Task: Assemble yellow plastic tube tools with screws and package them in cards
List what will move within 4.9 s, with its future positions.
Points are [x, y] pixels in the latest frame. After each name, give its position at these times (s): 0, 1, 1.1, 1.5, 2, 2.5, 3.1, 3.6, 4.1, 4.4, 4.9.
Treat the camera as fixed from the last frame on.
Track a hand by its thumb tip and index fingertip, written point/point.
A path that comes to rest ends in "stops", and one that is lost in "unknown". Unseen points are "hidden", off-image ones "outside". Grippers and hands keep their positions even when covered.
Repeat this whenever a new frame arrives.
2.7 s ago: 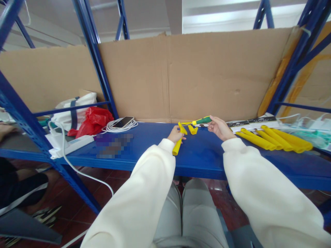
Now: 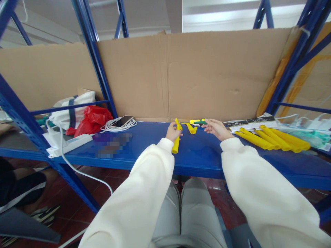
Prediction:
green and yellow screwdriver: [198, 122] [199, 127] [199, 128] [206, 132] [207, 135] stops
black and white packaging card: [199, 125] [199, 125] [199, 125] [199, 125] [199, 125] [199, 125] [199, 125] [199, 125] [196, 123] [197, 117] [200, 116]
right hand: [202, 118]/[205, 122] [203, 120]/[206, 124] [203, 121]/[205, 124] [212, 127]/[212, 132] [212, 128]/[215, 130] [206, 131]/[205, 133] [205, 133]/[205, 134] [206, 126]/[204, 126] [202, 126]/[206, 124] [205, 120]/[209, 120] [204, 120]/[208, 117]

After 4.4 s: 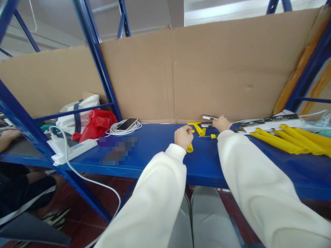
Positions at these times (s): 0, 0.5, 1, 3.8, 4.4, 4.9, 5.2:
yellow plastic scraper handle: [190, 145] [188, 141] [182, 135] hidden [209, 145] [205, 149] [202, 144]
black and white packaging card: [210, 118] [214, 117] [208, 121] [198, 127] [200, 125] [203, 128] [207, 125]
left hand: [188, 131]/[193, 130] [191, 138]/[183, 134] [185, 132]/[185, 131] unknown
right hand: [214, 120]/[219, 119] [214, 120]/[218, 116] [209, 122]/[213, 116] [195, 127]/[204, 128] [198, 123]/[206, 124] [199, 125]/[201, 123] [201, 122]/[205, 122]

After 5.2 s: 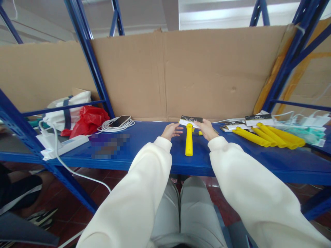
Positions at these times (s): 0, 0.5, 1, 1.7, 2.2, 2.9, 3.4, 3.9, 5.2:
yellow plastic scraper handle: [189, 140] [191, 143] [189, 143] [190, 144] [188, 141] [190, 141] [198, 138] [246, 128] [254, 131]
black and white packaging card: [191, 121] [189, 124] [188, 124] [189, 124] [186, 123] [183, 121] [190, 118] [236, 115] [238, 121]
left hand: [182, 123]/[180, 125] [187, 125]/[188, 127] [186, 124]/[187, 126] [187, 124]/[187, 126] [185, 123]/[185, 123] [184, 125]/[184, 121] [185, 125]/[187, 124] [187, 125]/[186, 126] [182, 127]/[183, 127]
right hand: [190, 120]/[194, 121] [188, 123]/[192, 121] [188, 123]/[191, 121] [189, 124]/[192, 120] [192, 120]/[194, 117] [184, 132]/[183, 127] [190, 131]/[186, 124] [234, 123]/[233, 120] [221, 123]/[216, 121]

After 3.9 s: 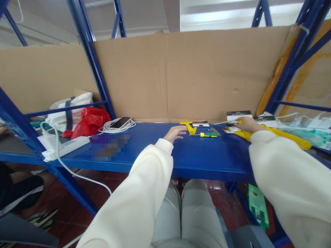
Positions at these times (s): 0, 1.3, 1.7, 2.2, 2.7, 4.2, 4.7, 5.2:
green and yellow screwdriver: [207, 134] [207, 134] [207, 134] [207, 134] [207, 134] [204, 135] [226, 138] [238, 140]
yellow plastic scraper handle: [249, 130] [258, 133] stops
yellow plastic scraper handle: [190, 128] [190, 128] [185, 129] [179, 131] [181, 132] stops
left hand: [189, 127]/[188, 128] [184, 128]/[185, 129] [180, 130]/[182, 129] [180, 137]/[183, 134] [180, 136]/[179, 136] [180, 138]/[184, 134] stops
right hand: [237, 124]/[235, 121] [223, 125]/[218, 122] [186, 133]/[181, 130] [188, 135]/[179, 135] [192, 132]/[187, 129] [204, 133]/[202, 133] [217, 130]/[219, 131] [211, 130]/[219, 131]

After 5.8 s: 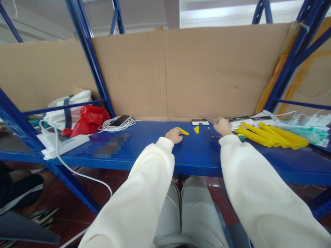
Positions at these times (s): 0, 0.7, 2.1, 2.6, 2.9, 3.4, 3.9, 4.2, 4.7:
thin metal scraper blade: [211, 119] [187, 133] [191, 129] stops
left hand: [180, 137]/[184, 133] [178, 137]/[184, 134] [180, 134]/[188, 133] stops
right hand: [214, 124]/[213, 124] [193, 135]/[193, 138] [193, 134]/[195, 136] [189, 133]/[193, 136] [189, 136]/[194, 138] [188, 133]/[195, 136] stops

